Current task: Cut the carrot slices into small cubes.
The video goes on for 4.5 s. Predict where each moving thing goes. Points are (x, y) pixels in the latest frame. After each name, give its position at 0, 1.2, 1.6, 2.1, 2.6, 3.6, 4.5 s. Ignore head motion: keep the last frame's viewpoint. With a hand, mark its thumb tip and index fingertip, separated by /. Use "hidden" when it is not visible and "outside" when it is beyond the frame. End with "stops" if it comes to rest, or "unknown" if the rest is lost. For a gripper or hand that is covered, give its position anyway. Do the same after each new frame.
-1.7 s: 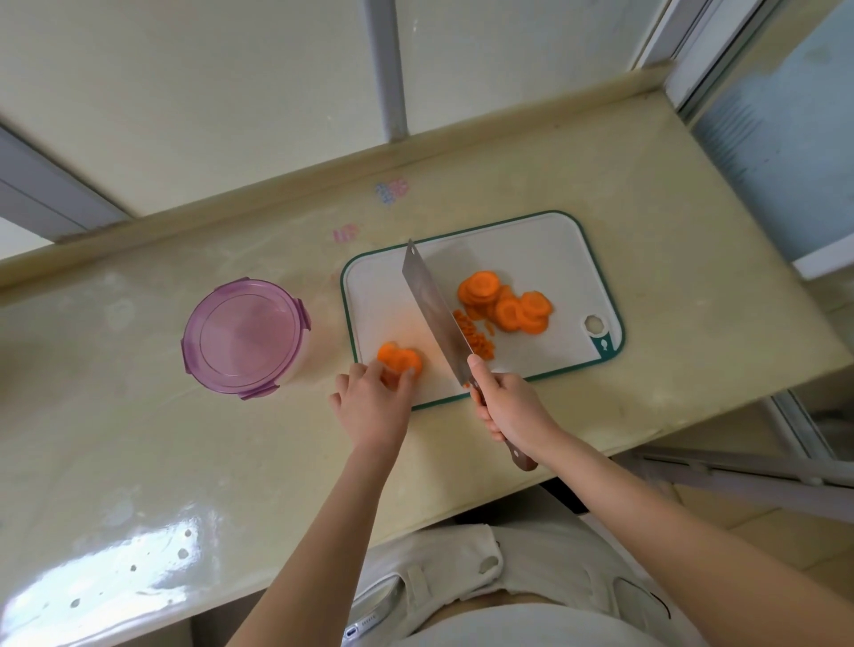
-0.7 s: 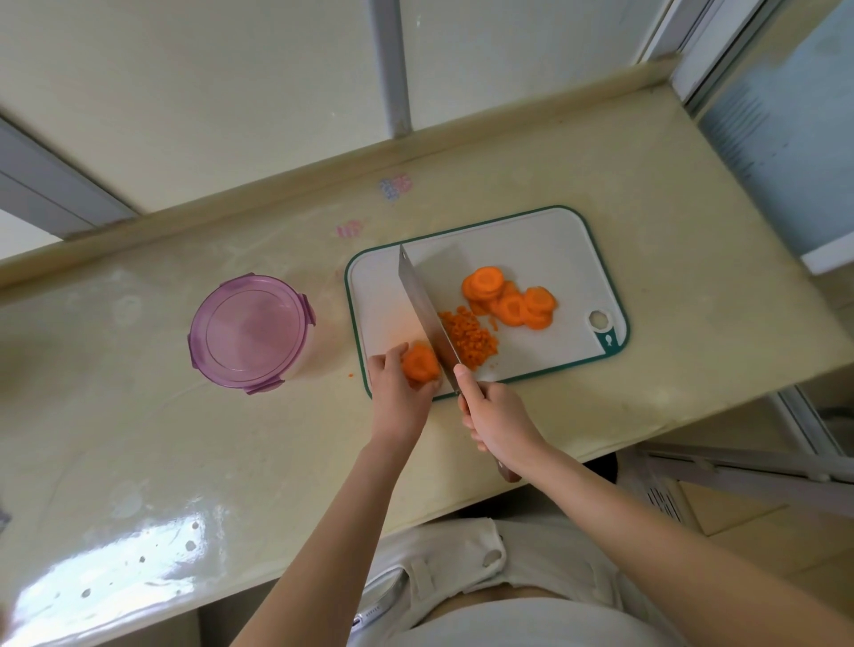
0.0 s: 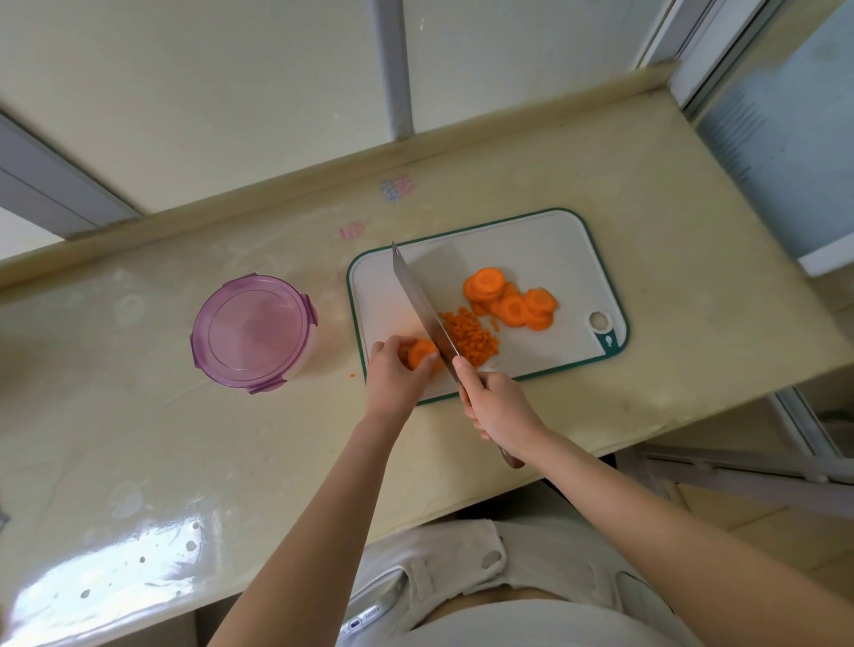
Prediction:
steel cleaver with wooden handle: (438, 335) (433, 333) (435, 329) (440, 341) (434, 343) (438, 337) (442, 357)
right hand: (454, 358)/(469, 404) (450, 353)/(466, 407) (455, 346)/(472, 395) (461, 356)/(475, 406) (450, 356)/(465, 411) (457, 354)/(470, 406) (460, 366)/(473, 424)

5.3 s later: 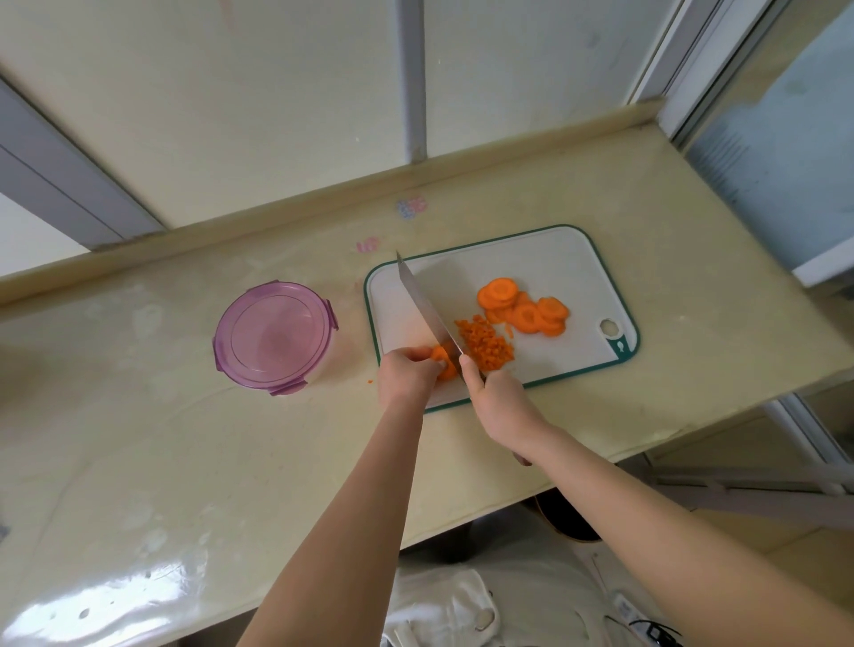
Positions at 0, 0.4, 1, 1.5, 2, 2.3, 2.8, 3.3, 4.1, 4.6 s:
steel cleaver with wooden handle: (447, 340) (458, 339) (465, 347) (454, 351) (441, 343) (445, 337) (459, 338) (460, 346) (442, 343) (444, 344)
right hand: (461, 354)/(483, 404) (477, 354)/(494, 401) (484, 356)/(502, 405) (471, 362)/(491, 416) (455, 362)/(467, 399) (461, 352)/(482, 403) (476, 354)/(495, 405) (477, 360)/(502, 410) (455, 355)/(481, 405) (457, 355)/(484, 405)

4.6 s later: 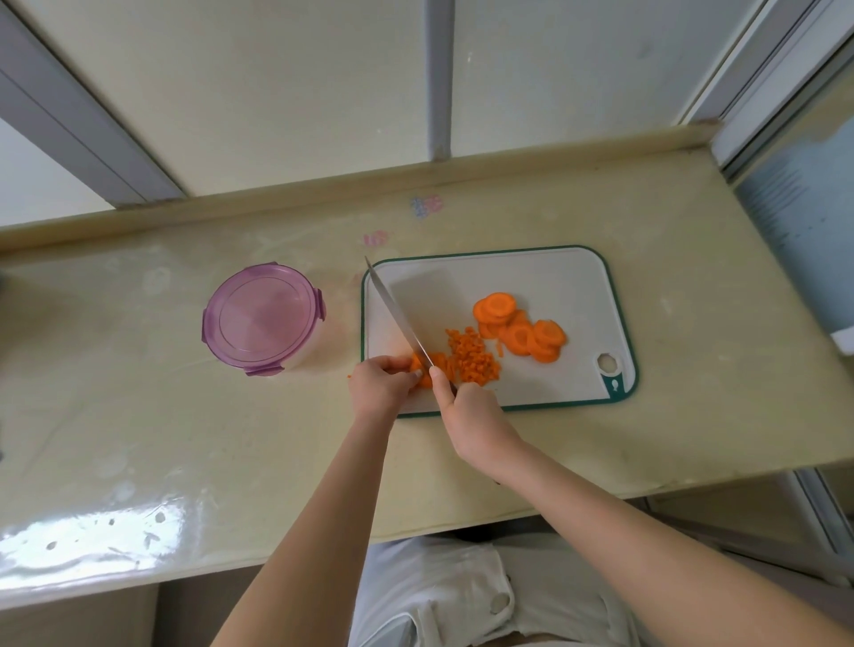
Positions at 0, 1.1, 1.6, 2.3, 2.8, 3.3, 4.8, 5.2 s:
right hand: (433, 367)/(451, 422) (443, 348)/(458, 396) (446, 362)/(462, 414) (446, 367)/(460, 423) (434, 359)/(450, 414) (440, 346)/(457, 397) stops

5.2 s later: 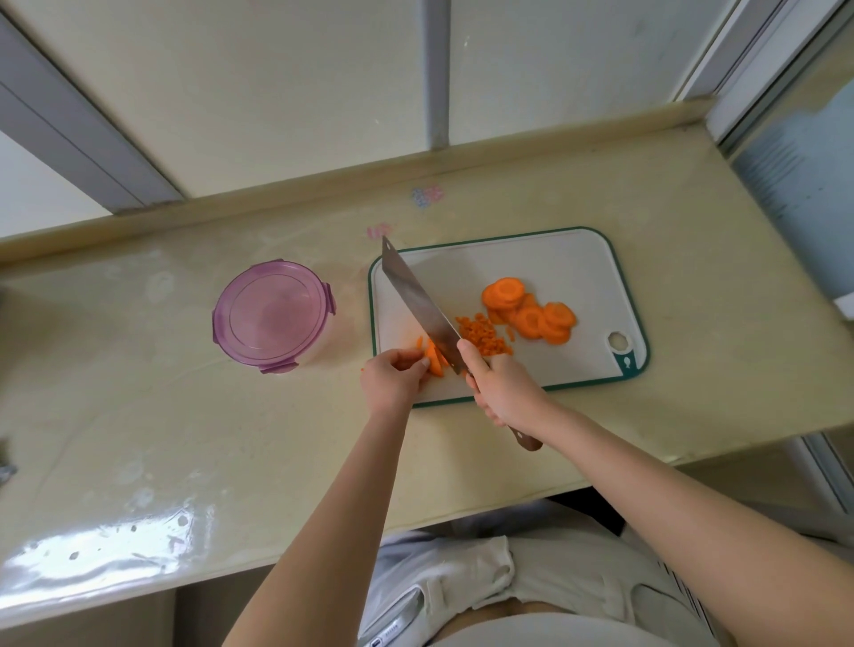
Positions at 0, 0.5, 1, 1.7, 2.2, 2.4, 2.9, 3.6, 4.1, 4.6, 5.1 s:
steel cleaver with wooden handle: (440, 330) (447, 348) (443, 350) (442, 337) (442, 339) (444, 340) (447, 353) (438, 339) (435, 332) (461, 323) (505, 315)
small stack of carrot slices: (432, 356) (434, 356) (434, 356) (432, 357) (432, 354) (433, 355) (431, 356) (430, 356) (429, 356) (441, 351) (455, 344)
left hand: (428, 358)/(424, 353) (431, 357)/(429, 354) (431, 359)/(433, 357) (433, 357)/(430, 356) (433, 361)/(434, 362) (432, 361)/(434, 361) (431, 362)/(434, 363) (433, 362)/(434, 365) (434, 363)/(435, 366) (430, 357)/(421, 346) (463, 358)/(445, 323)
right hand: (459, 337)/(479, 386) (465, 357)/(481, 411) (459, 356)/(480, 413) (461, 346)/(485, 396) (457, 347)/(476, 396) (461, 350)/(484, 401) (464, 361)/(491, 412) (453, 342)/(478, 391) (453, 337)/(477, 386) (483, 335)/(499, 388) (528, 327)/(535, 383)

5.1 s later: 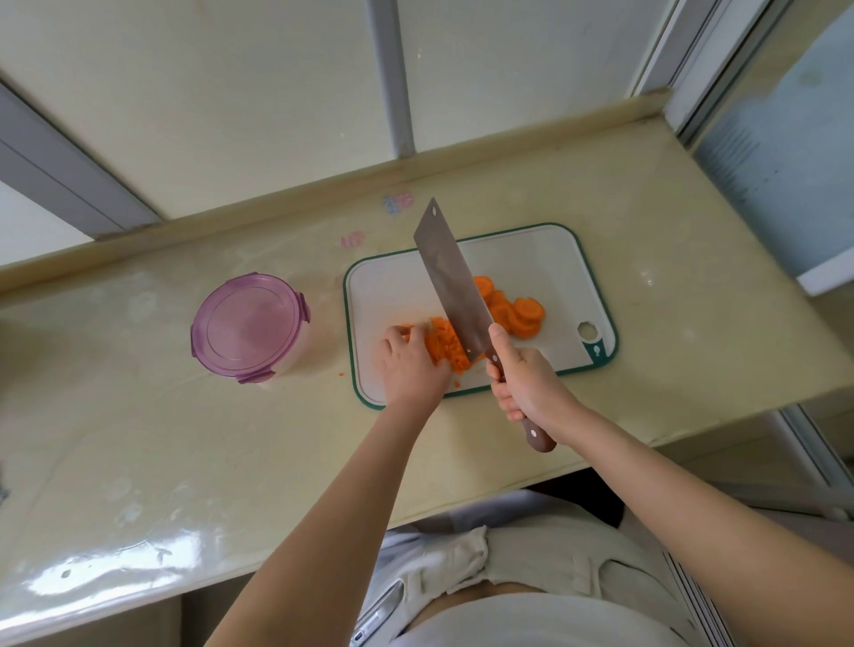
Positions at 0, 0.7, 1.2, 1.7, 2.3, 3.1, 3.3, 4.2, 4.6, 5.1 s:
steel cleaver with wooden handle: (467, 311) (464, 315) (456, 317) (441, 366) (429, 396) (440, 389) (447, 359) (457, 324) (449, 321) (446, 322)
small stack of carrot slices: (430, 344) (430, 342) (420, 350) (395, 364) (412, 354) (405, 343) (397, 358) (419, 346) (420, 345) (411, 347)
left hand: (438, 356)/(420, 324) (420, 346)/(420, 331) (409, 359)/(426, 331) (364, 313)/(374, 302) (425, 356)/(428, 351) (397, 318)/(408, 313) (369, 277)/(378, 265) (427, 353)/(422, 333) (431, 345)/(421, 329) (416, 347)/(407, 323)
right hand: (491, 321)/(499, 374) (485, 324)/(493, 377) (472, 331)/(488, 380) (455, 391)/(496, 400) (442, 415)/(485, 407) (453, 410)/(493, 399) (458, 384)/(499, 407) (467, 337)/(476, 382) (461, 337)/(470, 382) (460, 334)/(465, 383)

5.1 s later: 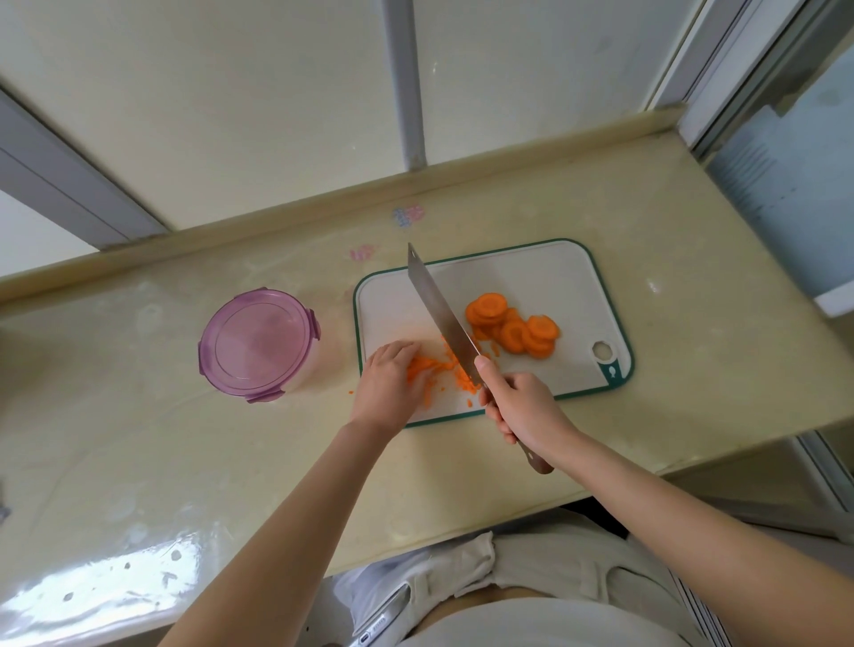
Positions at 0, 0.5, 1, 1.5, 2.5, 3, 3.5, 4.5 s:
steel cleaver with wooden handle: (460, 344) (444, 350) (434, 354) (439, 341) (429, 354) (433, 352) (431, 359) (427, 348)
left hand: (427, 366)/(418, 340) (424, 384)/(423, 358) (425, 393)/(427, 372) (429, 381)/(426, 357) (426, 375)/(426, 372) (419, 373)/(419, 363) (415, 377)/(418, 371) (413, 377)/(419, 371)
right hand: (474, 356)/(480, 406) (459, 361)/(469, 409) (448, 367)/(469, 416) (456, 350)/(469, 400) (444, 362)/(466, 412) stops

